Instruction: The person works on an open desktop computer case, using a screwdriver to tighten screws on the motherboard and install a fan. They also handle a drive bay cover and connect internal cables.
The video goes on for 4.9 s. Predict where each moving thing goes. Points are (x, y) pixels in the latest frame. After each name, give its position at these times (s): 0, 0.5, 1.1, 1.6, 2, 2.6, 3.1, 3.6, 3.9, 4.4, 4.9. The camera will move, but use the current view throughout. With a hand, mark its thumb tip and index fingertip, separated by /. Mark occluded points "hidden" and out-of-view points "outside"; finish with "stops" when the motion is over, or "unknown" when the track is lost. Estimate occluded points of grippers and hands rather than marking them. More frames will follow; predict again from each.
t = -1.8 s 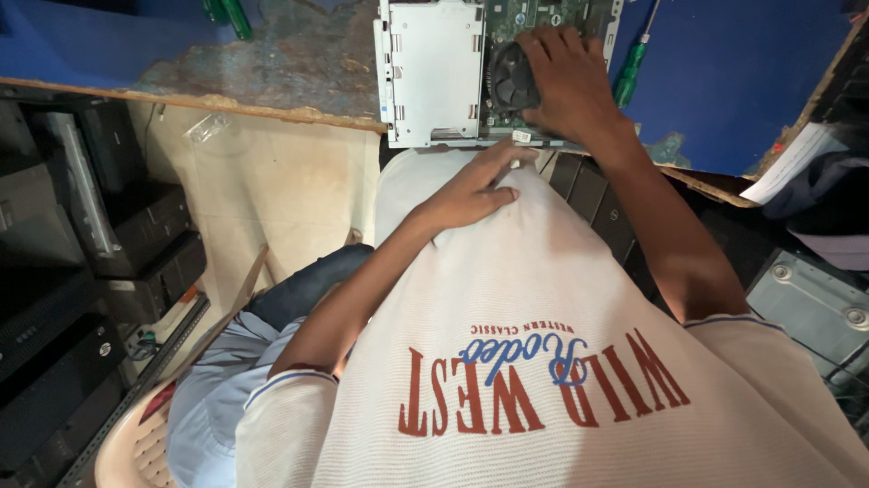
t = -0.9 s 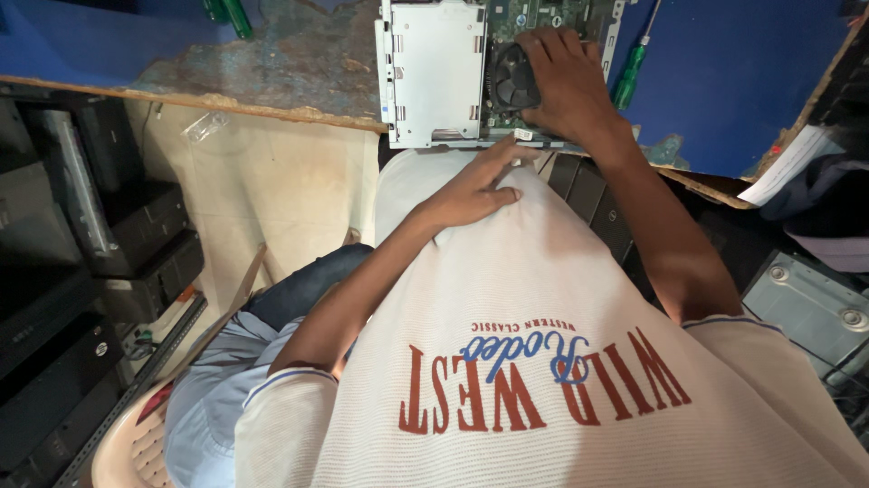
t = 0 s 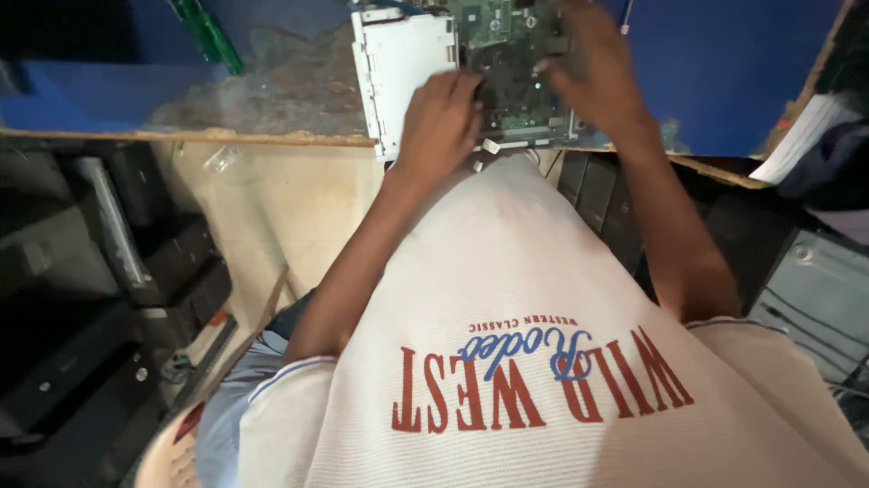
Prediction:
green-handled screwdriver: (625, 37) (623, 44) (625, 44) (629, 47) (630, 49) (670, 56) (681, 85) (655, 100) (663, 103) (671, 101) (670, 99)
left hand: (474, 109)/(474, 76) (515, 110)/(508, 30) (510, 106)/(504, 30) (508, 109)/(506, 33) (509, 108)/(506, 30) (508, 105)/(504, 27) (507, 106)/(503, 30) (512, 105)/(507, 33) (499, 106)/(506, 30) stops
right hand: (550, 73)/(565, 22) (595, 80)/(624, 68) (619, 80)/(628, 73) (624, 81)/(628, 76) (625, 80)/(627, 77) (700, 65)/(707, 57) (742, 96)/(755, 82) (714, 109)/(723, 97) (725, 116)/(736, 98) (733, 111)/(741, 95) (736, 107)/(736, 97)

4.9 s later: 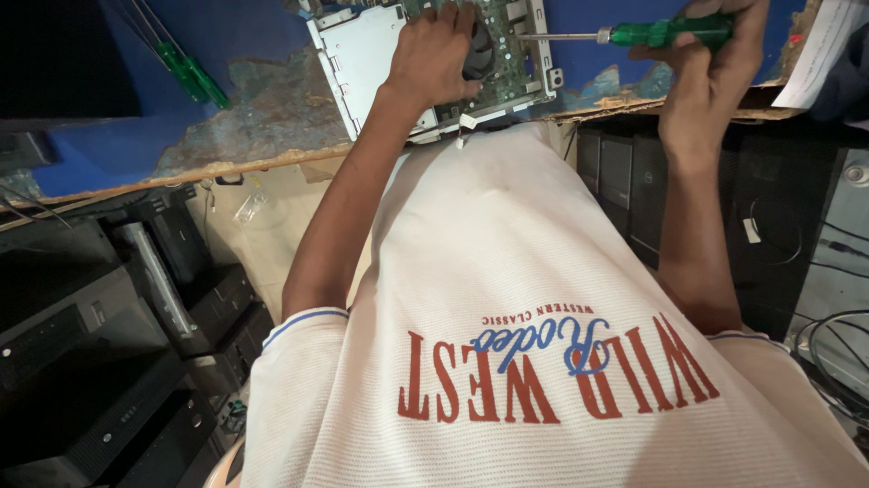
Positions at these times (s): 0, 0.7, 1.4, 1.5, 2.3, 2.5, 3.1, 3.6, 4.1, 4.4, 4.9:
green-handled screwdriver: (626, 34) (622, 36) (619, 35) (607, 42) (582, 53) (582, 55) (586, 57) (588, 54) (587, 53) (576, 58) (554, 75)
left hand: (469, 87)/(461, 7) (469, 88)/(459, 10) (470, 89)/(463, 11) (470, 89)/(465, 8) (473, 92)/(460, 19) (472, 94)/(460, 13) (474, 87)/(460, 23) (473, 89)/(461, 24) (472, 89)/(463, 26) (472, 91)/(461, 21) (471, 93)/(462, 7)
right hand: (697, 27)/(693, 15) (696, 33)/(689, 20) (673, 25)/(678, 5) (640, 32)/(658, 14) (606, 48)/(625, 36) (606, 50)/(624, 38) (618, 57)/(630, 42) (618, 54)/(634, 35) (615, 52)/(632, 37) (605, 64)/(617, 43) (563, 75)/(580, 60)

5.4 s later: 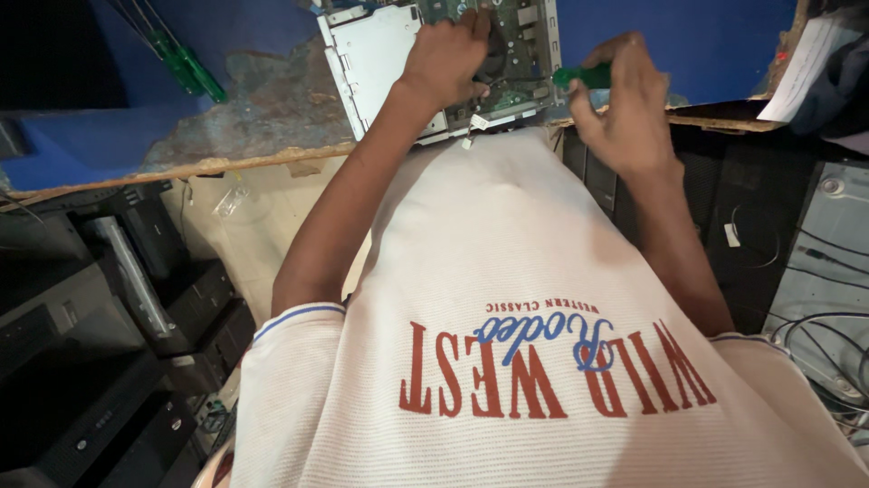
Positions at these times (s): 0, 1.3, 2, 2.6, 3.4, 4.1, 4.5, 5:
green-handled screwdriver: (566, 77) (553, 76) (543, 70) (540, 67) (550, 59) (537, 63) (550, 55) (545, 57)
left hand: (480, 93)/(475, 10) (479, 94)/(478, 5) (480, 92)/(477, 5) (479, 93)/(476, 4) (479, 83)/outside (470, 80)/(482, 48) (469, 86)/(480, 51) (469, 94)/(479, 62)
right hand: (580, 81)/(598, 66) (554, 88)/(580, 68) (558, 90)/(553, 54) (556, 85)/(551, 52) (564, 82)/(564, 51) (561, 91)/(555, 55) (571, 86)/(553, 51) (571, 89)/(553, 53)

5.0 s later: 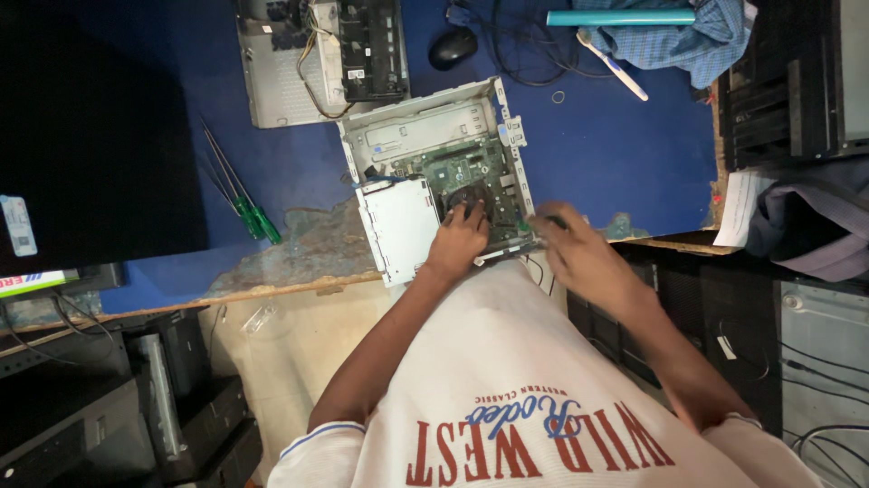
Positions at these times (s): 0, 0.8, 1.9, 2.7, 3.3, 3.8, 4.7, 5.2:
green-handled screwdriver: (525, 225) (526, 230) (477, 192) (452, 177) (450, 186) (453, 179) stops
left hand: (473, 242)/(479, 218) (474, 259)/(480, 223) (475, 239)/(480, 224) (454, 190)/(449, 168) (453, 194)/(453, 173) (457, 194)/(456, 166) (461, 192)/(458, 172) (456, 188)/(449, 170)
right hand: (547, 247)/(531, 223) (537, 246)/(541, 224) (500, 202)/(483, 182) (452, 195)/(446, 164) (462, 201)/(449, 177) (463, 194)/(451, 168) (463, 191)/(462, 167) (460, 189)/(467, 164)

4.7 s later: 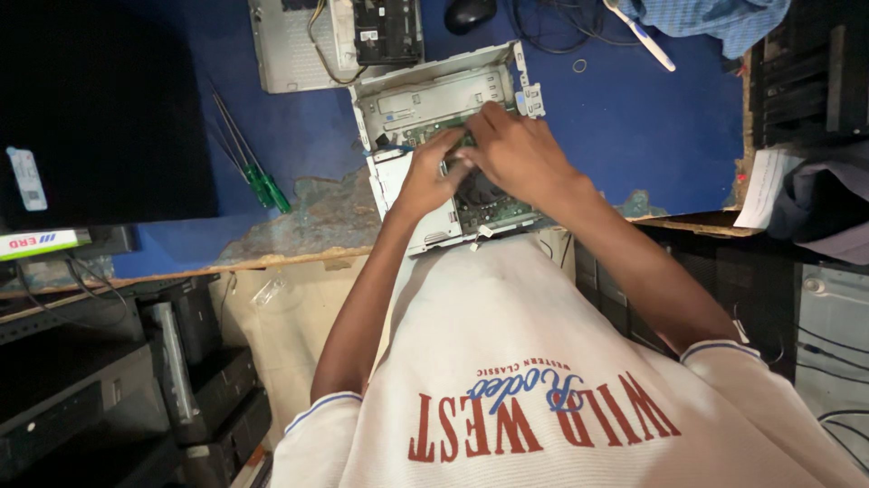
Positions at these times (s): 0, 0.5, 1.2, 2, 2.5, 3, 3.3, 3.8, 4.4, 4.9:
left hand: (467, 160)/(464, 139) (462, 156)/(455, 136) (467, 162)/(466, 134) (467, 158)/(464, 129) (460, 161)/(458, 130) (462, 154)/(459, 126) (456, 156)/(447, 139) (458, 156)/(455, 133) (458, 153)/(457, 144) (463, 160)/(467, 149)
right hand: (469, 157)/(469, 131) (466, 154)/(474, 128) (468, 158)/(466, 137) (470, 153)/(469, 130) (460, 159)/(469, 135) (472, 158)/(457, 130) (460, 149)/(467, 129) (455, 157)/(457, 128) (468, 155)/(448, 136) (468, 151)/(464, 135)

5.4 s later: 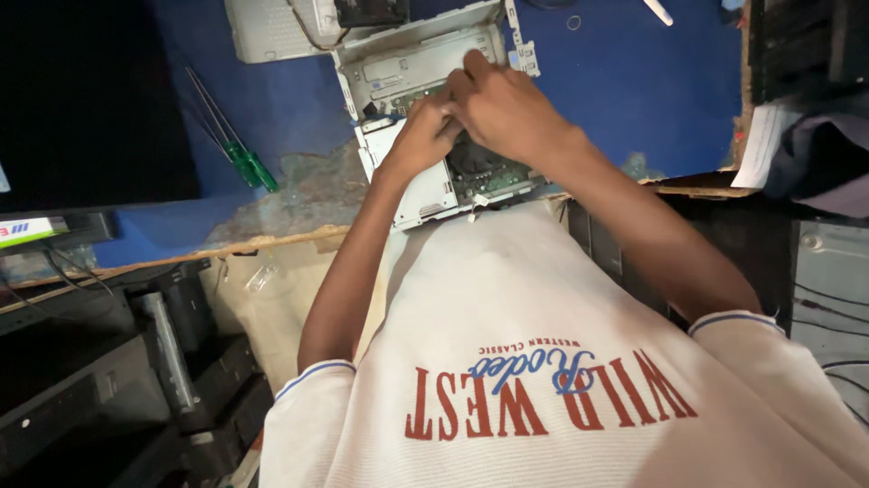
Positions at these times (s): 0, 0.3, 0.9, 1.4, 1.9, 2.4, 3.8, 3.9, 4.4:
left hand: (459, 122)/(466, 114) (451, 122)/(455, 113) (453, 124)/(459, 111) (453, 117)/(452, 109) (455, 126)/(462, 116) (457, 114)/(458, 95) (457, 129)/(459, 113) (457, 128)/(459, 113) (468, 123)/(472, 106)
right hand: (454, 109)/(456, 90) (466, 119)/(456, 89) (468, 116)/(445, 96) (465, 110)/(456, 87) (468, 118)/(447, 99) (465, 109)/(451, 84) (467, 127)/(452, 102) (457, 121)/(463, 96) (466, 121)/(463, 98)

